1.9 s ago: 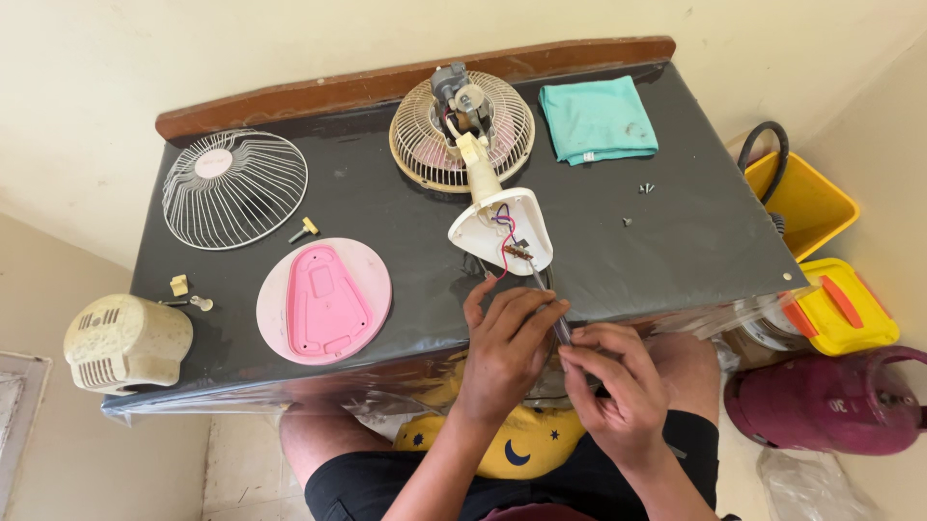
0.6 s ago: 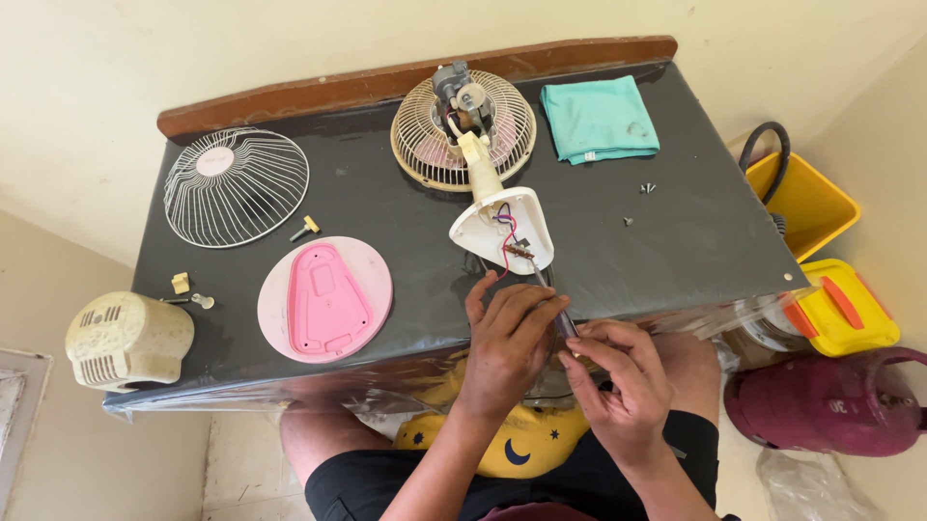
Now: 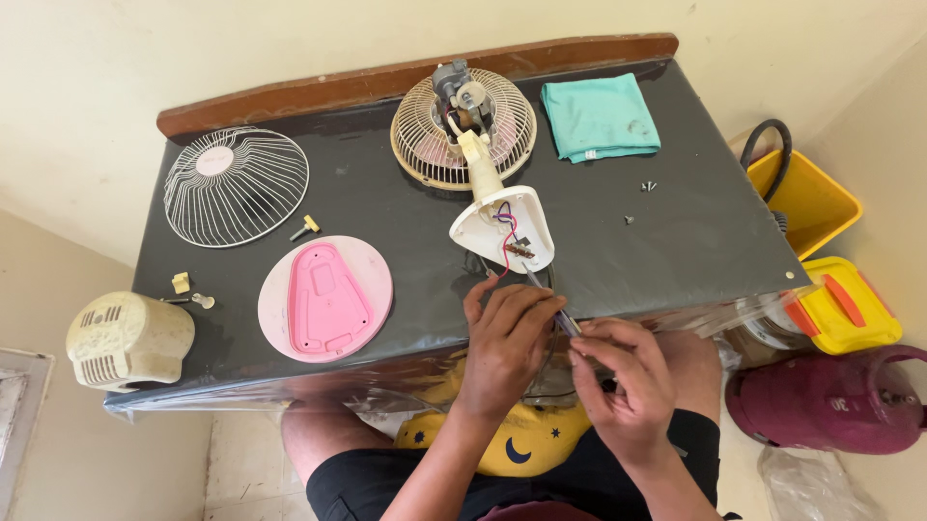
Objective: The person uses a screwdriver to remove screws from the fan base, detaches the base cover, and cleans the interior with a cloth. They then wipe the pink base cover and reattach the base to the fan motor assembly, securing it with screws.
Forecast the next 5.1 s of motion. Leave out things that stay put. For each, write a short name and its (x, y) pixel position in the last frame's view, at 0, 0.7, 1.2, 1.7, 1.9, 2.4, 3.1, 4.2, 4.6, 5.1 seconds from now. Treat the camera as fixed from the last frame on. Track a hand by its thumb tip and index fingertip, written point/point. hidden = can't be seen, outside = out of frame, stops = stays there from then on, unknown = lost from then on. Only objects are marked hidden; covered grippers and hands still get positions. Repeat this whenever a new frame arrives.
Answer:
blue-handled screwdriver: (556, 310) (619, 304) (647, 265) (644, 260) (645, 261) (636, 263) stops
left hand: (554, 318)/(561, 298) (580, 330)/(606, 290) (616, 289)/(625, 264) (609, 281)/(622, 254) (606, 287)/(618, 257) (517, 282)/(508, 256) (510, 260)/(501, 244) (511, 254)/(501, 246) (511, 255)/(500, 252) (509, 256)/(504, 236)
right hand: (571, 354)/(578, 342) (655, 308)/(659, 288) (685, 265)/(685, 247) (680, 264)/(684, 237) (677, 268)/(684, 240) (559, 274)/(562, 262) (529, 256)/(536, 252) (528, 261)/(539, 256) stops

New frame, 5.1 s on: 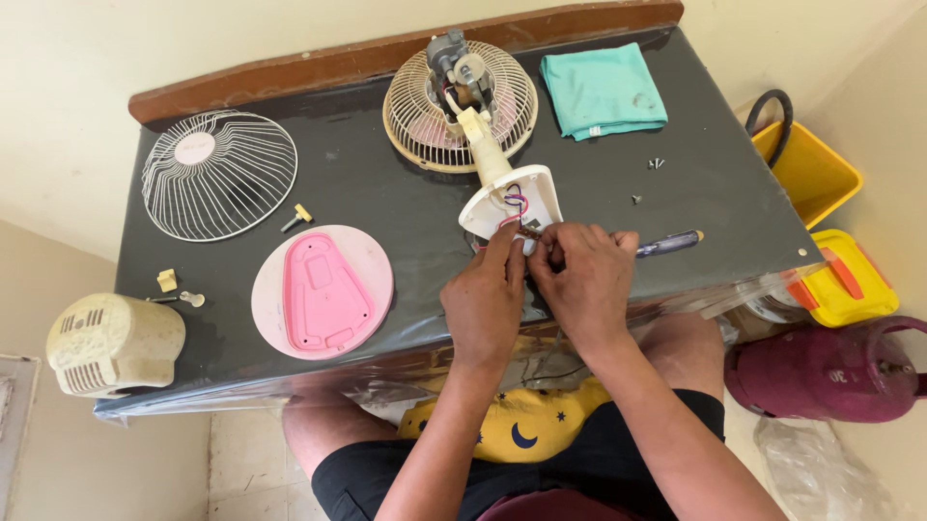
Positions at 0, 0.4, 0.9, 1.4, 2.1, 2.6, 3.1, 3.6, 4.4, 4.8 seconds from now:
small brown switch: (530, 233) (532, 233) (534, 233) (543, 231) (538, 230) (534, 235) (554, 240) (616, 215) (610, 216) (609, 226)
left hand: (517, 243)/(511, 221) (519, 245)/(512, 221) (520, 247)/(515, 219) (521, 250)/(517, 222) (534, 249)/(529, 226) (529, 250)/(524, 236) (546, 254)/(542, 238) (626, 240)/(624, 219) (635, 235)/(611, 204) (630, 239)/(610, 210)
right hand: (534, 243)/(547, 248) (535, 244)/(547, 244) (539, 247)/(551, 236) (541, 244)/(552, 239) (538, 246)/(548, 235) (538, 245)/(547, 237) (557, 260)/(560, 250) (634, 232)/(633, 235) (646, 220)/(647, 214) (644, 218)/(645, 209)

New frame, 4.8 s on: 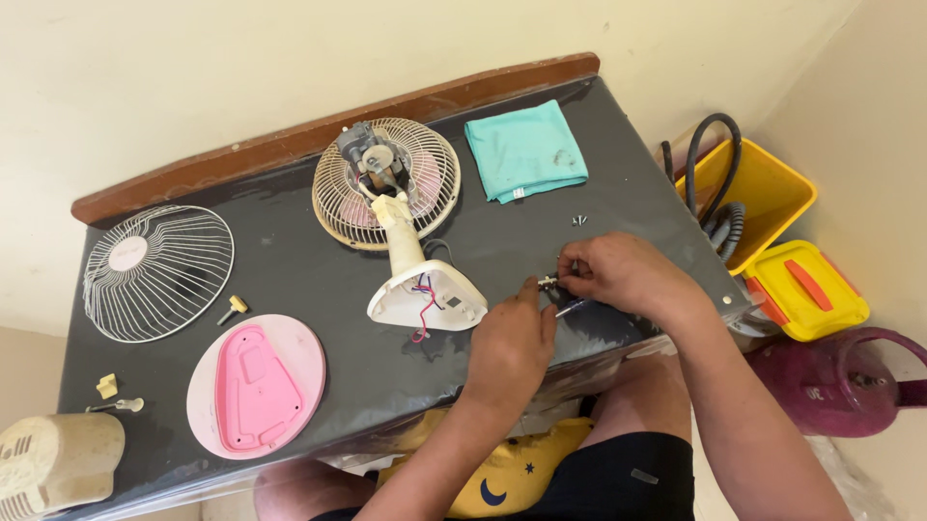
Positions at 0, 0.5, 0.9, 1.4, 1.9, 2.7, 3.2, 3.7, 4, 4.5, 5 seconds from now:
turquoise cloth: (524, 151) (524, 151) (524, 151) (528, 139) (593, 106) (575, 408) (533, 437) (536, 404) (534, 406) (542, 352) (385, 296)
left hand: (551, 309)/(532, 279) (559, 308)/(555, 276) (543, 220)/(529, 181) (526, 193)/(520, 181) (553, 175)/(550, 156) outside outside (380, 331)/(392, 311) (334, 305)/(363, 297) (372, 333)/(350, 268) (377, 331)/(360, 272)
right hand: (565, 285)/(567, 274) (578, 262)/(580, 256) (603, 174)/(606, 171) (569, 162)/(588, 156) (628, 98)/(633, 98) (647, 418)/(637, 363) (589, 415)/(565, 401) (603, 385)/(575, 354) (600, 389)/(569, 356) (567, 363)/(601, 338) (375, 347)/(333, 323)

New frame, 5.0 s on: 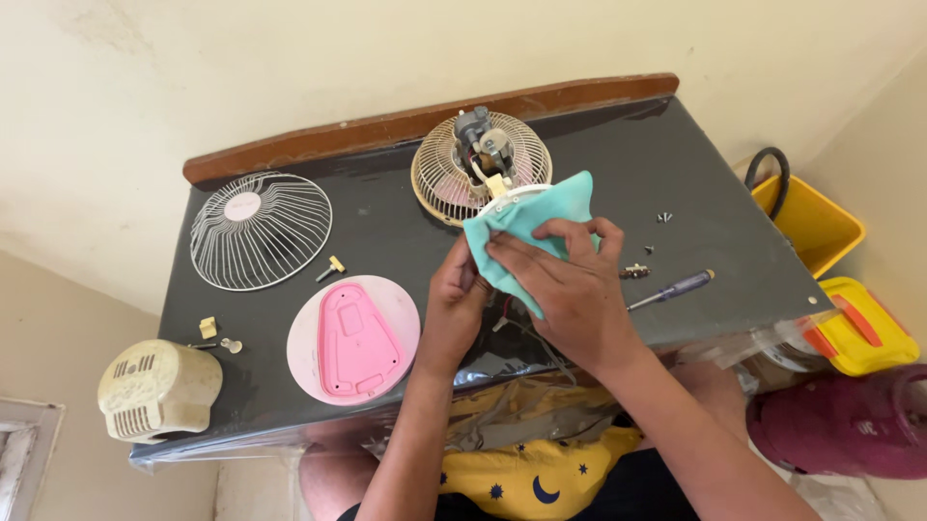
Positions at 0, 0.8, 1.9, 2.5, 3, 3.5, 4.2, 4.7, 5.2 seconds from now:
turquoise cloth: (529, 232) (537, 252) (534, 243) (528, 223) (572, 232) (562, 233) (551, 280) (545, 283) (582, 319)
right hand: (514, 277)/(492, 243) (515, 306)/(504, 258) (504, 296)/(490, 235) (531, 237)/(536, 207) (572, 246)/(567, 225) (543, 287)/(552, 215) (538, 325)/(548, 262) (526, 320)/(542, 273) (582, 324)/(588, 273)

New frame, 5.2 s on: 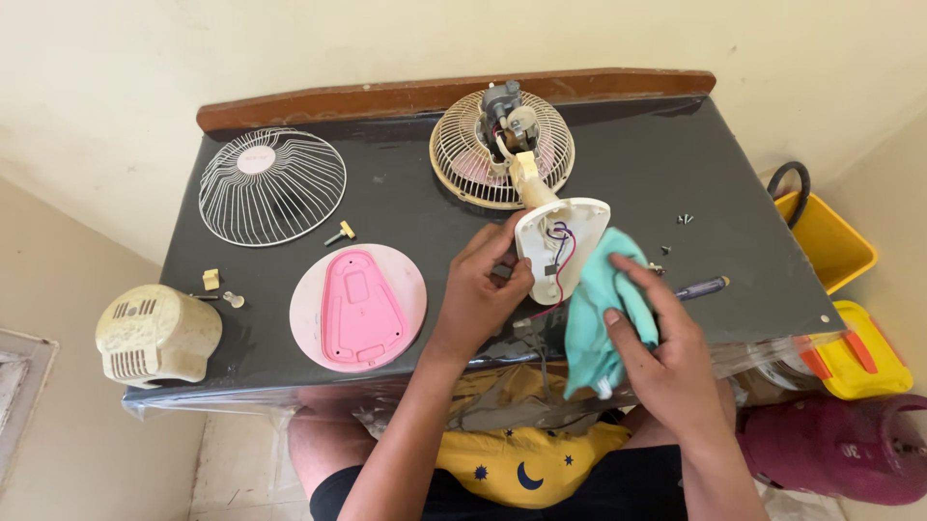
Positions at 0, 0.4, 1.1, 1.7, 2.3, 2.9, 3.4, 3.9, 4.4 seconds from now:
turquoise cloth: (607, 311) (604, 306) (426, 277) (383, 313) (394, 348) (390, 411) (397, 346) (422, 354) (420, 386)
round pink base cover: (358, 307) (358, 307) (358, 307) (346, 309) (359, 338) (394, 318) (443, 328) (463, 348) (420, 331)
left hand: (529, 264)/(532, 209) (508, 284)/(490, 232) (327, 349)/(262, 335) (327, 357)/(270, 331) (337, 376)/(268, 351) (334, 387)/(349, 347) (417, 412)/(412, 369) (438, 421)/(432, 413) (377, 404)/(387, 372)
right hand: (607, 315)/(618, 264) (612, 321)/(653, 256) (439, 282)/(437, 240) (409, 351)/(371, 316) (413, 389)/(383, 352) (390, 461)/(358, 401) (388, 403)/(378, 320) (423, 384)/(400, 322) (416, 436)/(403, 378)

